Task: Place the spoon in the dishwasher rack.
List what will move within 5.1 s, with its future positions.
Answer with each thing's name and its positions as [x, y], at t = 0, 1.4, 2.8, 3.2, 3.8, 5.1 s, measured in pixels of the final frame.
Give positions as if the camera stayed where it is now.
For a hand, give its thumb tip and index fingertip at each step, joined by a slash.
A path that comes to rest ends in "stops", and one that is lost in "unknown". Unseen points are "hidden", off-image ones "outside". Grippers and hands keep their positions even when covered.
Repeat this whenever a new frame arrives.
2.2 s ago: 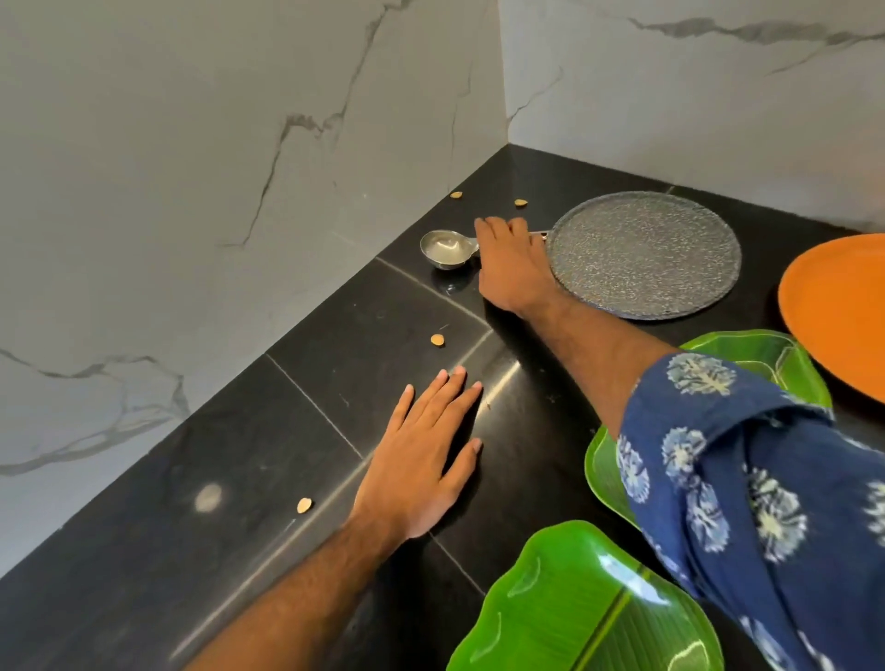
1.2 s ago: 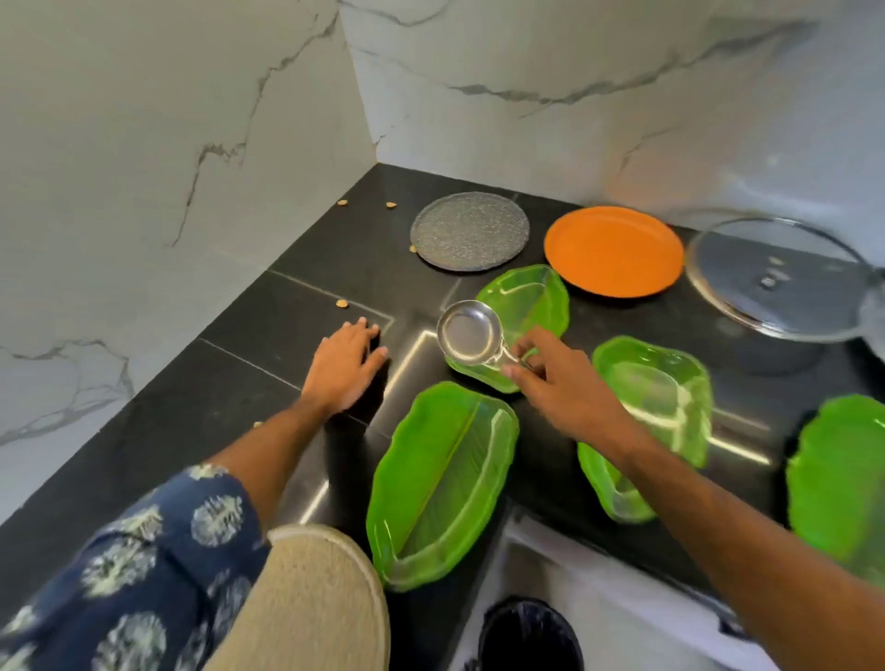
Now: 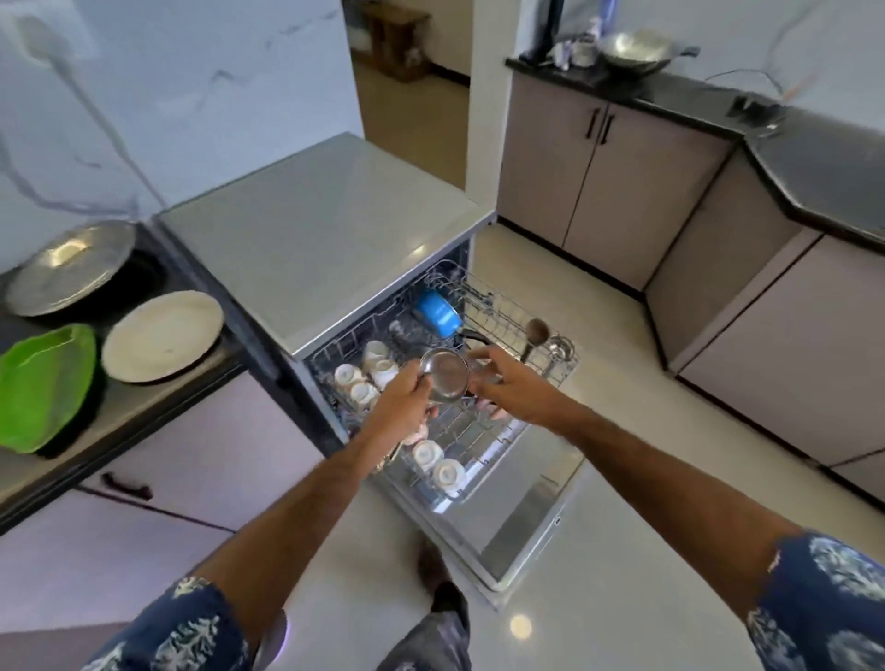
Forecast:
steel ladle spoon: [451, 372] [500, 284] [496, 301] [496, 301] [496, 301] hidden
upper wire dishwasher rack: [463, 390] [463, 390] [463, 390] [448, 376] [435, 350] [399, 315]
left hand: [426, 378]/[437, 377] [423, 284]/[429, 243] [492, 378]/[496, 363] [514, 442]/[523, 455] [475, 414]/[481, 412] [393, 344]/[396, 343]
right hand: [471, 385]/[468, 360] [509, 279]/[506, 278] [551, 388]/[551, 381] [538, 398]/[543, 403] [500, 379]/[503, 374] [429, 309]/[426, 314]

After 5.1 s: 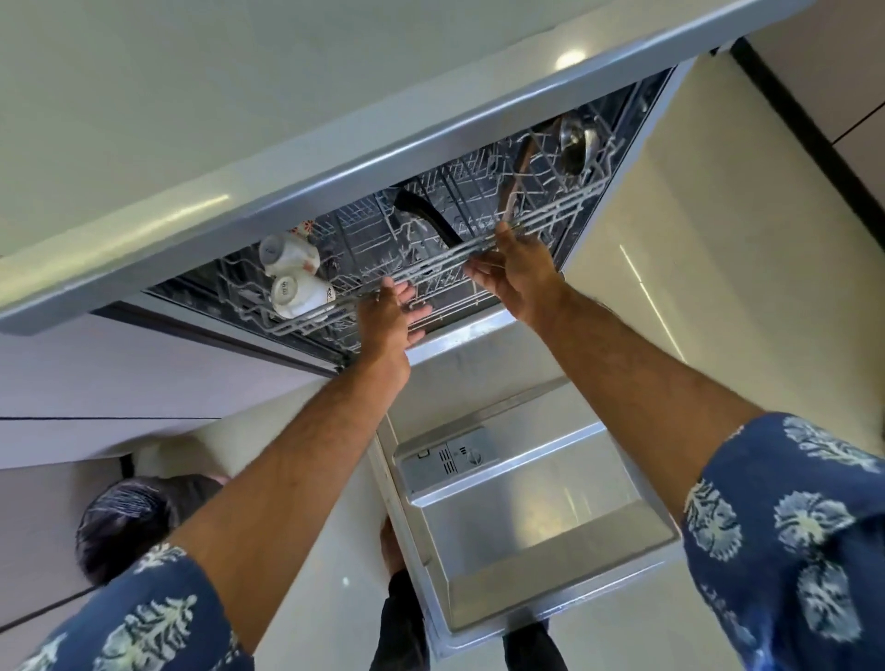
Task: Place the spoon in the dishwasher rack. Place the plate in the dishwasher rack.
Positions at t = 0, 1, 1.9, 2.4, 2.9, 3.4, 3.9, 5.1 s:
upper wire dishwasher rack: [422, 228] [387, 242] stops
lower wire dishwasher rack: [442, 302] [443, 275] [463, 343] [486, 392] [490, 408] [499, 415] [499, 430] [499, 430]
left hand: [389, 286]/[403, 281] [429, 312]/[421, 278] [474, 439]/[480, 444] [526, 534]/[521, 540] [530, 572]/[535, 557] [523, 602]/[520, 552] outside unknown
right hand: [495, 230]/[485, 238] [491, 318]/[487, 318] [516, 416]/[510, 420] [562, 512]/[562, 515] [574, 545]/[573, 550] [577, 560]/[586, 530] outside unknown

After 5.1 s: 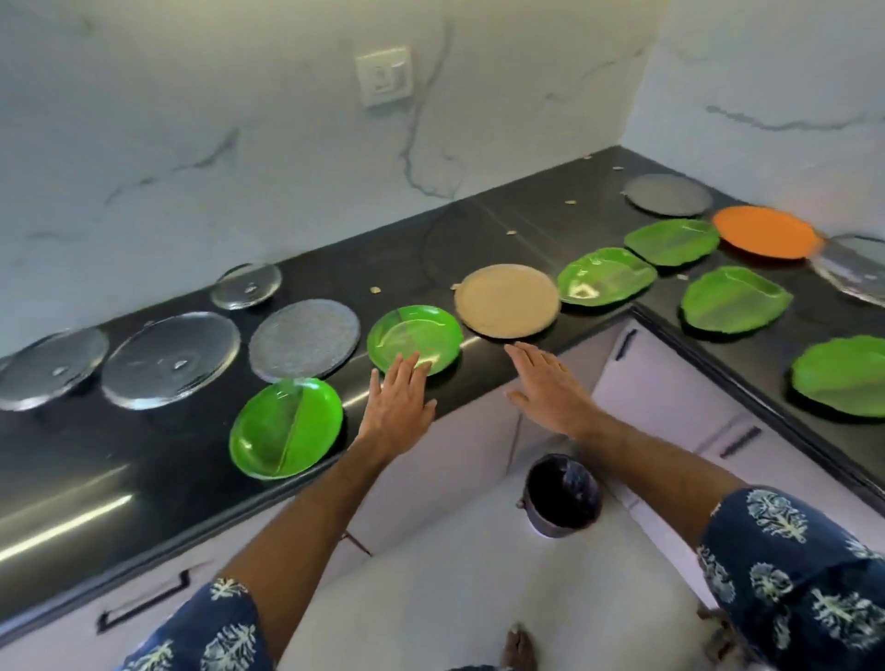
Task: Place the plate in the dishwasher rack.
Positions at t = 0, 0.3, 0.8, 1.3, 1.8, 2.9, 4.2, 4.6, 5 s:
round green plate: [286, 427] [286, 427] [287, 429] [389, 445] outside outside outside outside outside
left hand: [432, 403]/[424, 364] [319, 420]/[304, 386] [243, 427]/[238, 417] [366, 403]/[370, 402] outside outside outside outside outside
right hand: [507, 389]/[514, 344] [399, 395]/[394, 364] [324, 412]/[333, 402] [414, 442]/[412, 426] outside outside outside outside [784, 668]/[824, 670]

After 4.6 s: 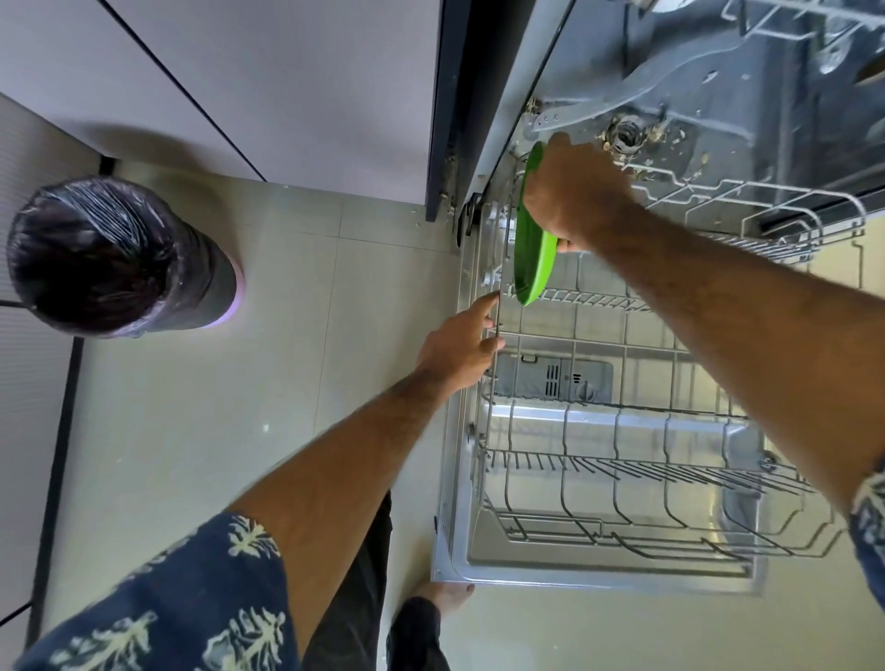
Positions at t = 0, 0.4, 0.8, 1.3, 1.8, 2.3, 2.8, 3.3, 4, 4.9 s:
round green plate: [534, 226] [504, 231] [506, 238] [510, 241] [541, 217] [565, 223] [519, 233] [517, 252] [525, 251] [525, 251]
left hand: [503, 337]/[496, 289] [504, 337]/[501, 293] [506, 337]/[503, 293] [510, 343]/[499, 294] [502, 343]/[496, 287] [502, 347]/[497, 287] [505, 347]/[501, 299] [502, 343]/[493, 293] outside/[76, 630] unknown
right hand: [546, 175]/[561, 161] [485, 201]/[527, 148] [481, 221]/[527, 163] [484, 235]/[544, 174] [557, 195]/[583, 140] [587, 208]/[606, 147] [508, 267]/[529, 179] [487, 259]/[548, 194] unknown

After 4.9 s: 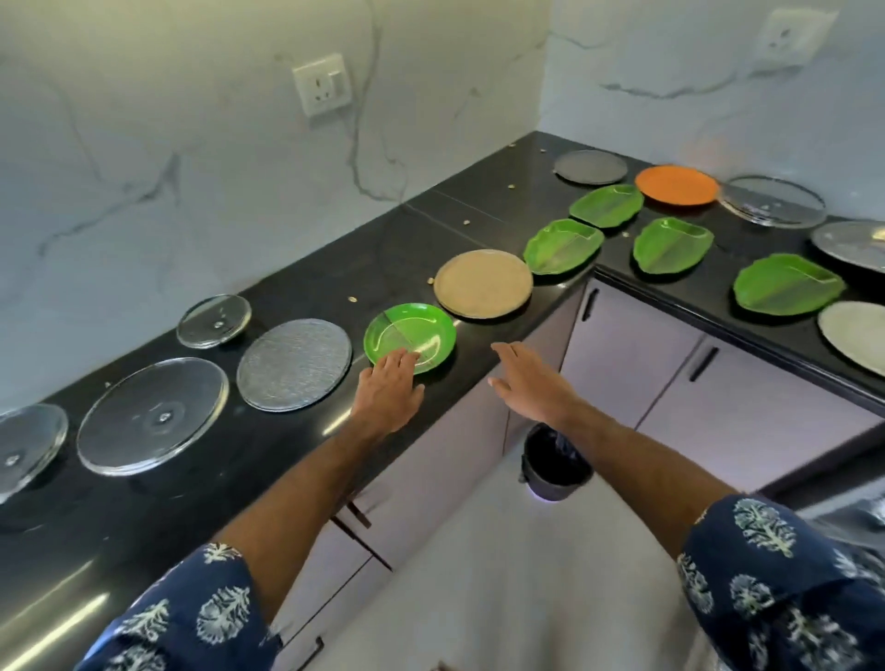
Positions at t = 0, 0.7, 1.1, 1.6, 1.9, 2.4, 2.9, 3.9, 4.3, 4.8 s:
round green plate: [409, 338] [412, 330] [464, 356] [704, 558] outside outside [843, 586] [791, 587] [821, 591] [814, 586]
left hand: [421, 386]/[414, 353] [395, 369]/[392, 359] [423, 351]/[425, 342] [662, 497]/[677, 493] [795, 594]/[809, 580] [791, 597]/[799, 579] [780, 591]/[796, 564] [783, 593]/[799, 554] [791, 591]/[812, 560] [794, 510]/[793, 465]
right hand: [491, 378]/[497, 344] [447, 344]/[456, 333] [505, 377]/[509, 358] [746, 581]/[734, 568] outside outside [848, 610]/[859, 604] [789, 627]/[820, 604] [824, 638]/[844, 613] [828, 525]/[859, 493]

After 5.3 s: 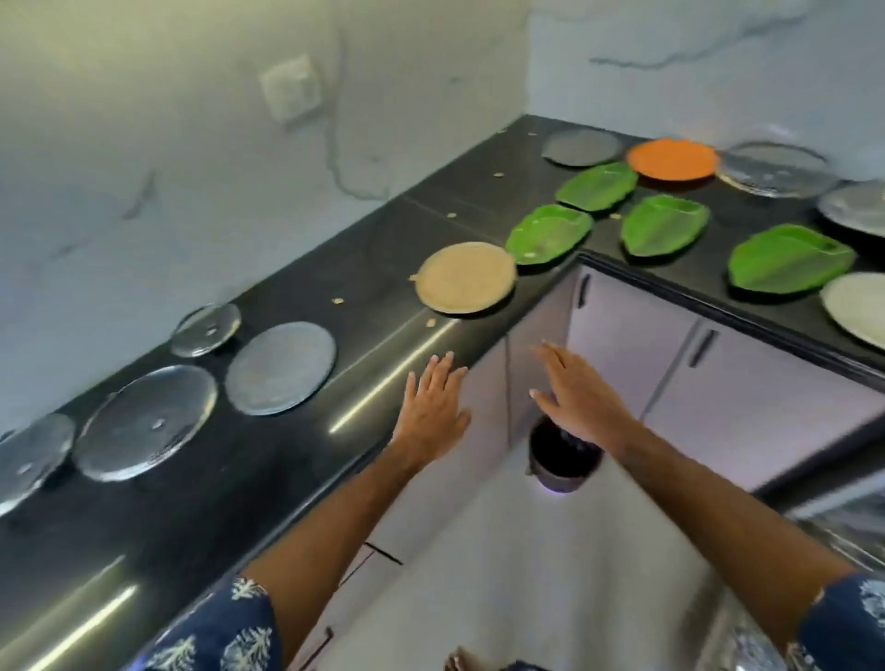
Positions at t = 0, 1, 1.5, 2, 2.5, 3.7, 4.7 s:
round green plate: [816, 573] [816, 573] [816, 573] [816, 573] [816, 573] [810, 577] [858, 563]
gray speckled plate: [281, 368] [220, 361] [310, 370] [710, 515] outside [882, 580] outside
left hand: [466, 408]/[461, 365] [296, 437]/[289, 420] [319, 410]/[298, 388] [608, 459]/[626, 454] [831, 586]/[837, 571] [810, 589]/[820, 549] [806, 560]/[823, 521]
right hand: [533, 392]/[537, 349] [330, 363]/[353, 355] [402, 386]/[401, 366] [733, 545]/[726, 526] outside [870, 591]/[883, 588] [856, 589]/[866, 559]

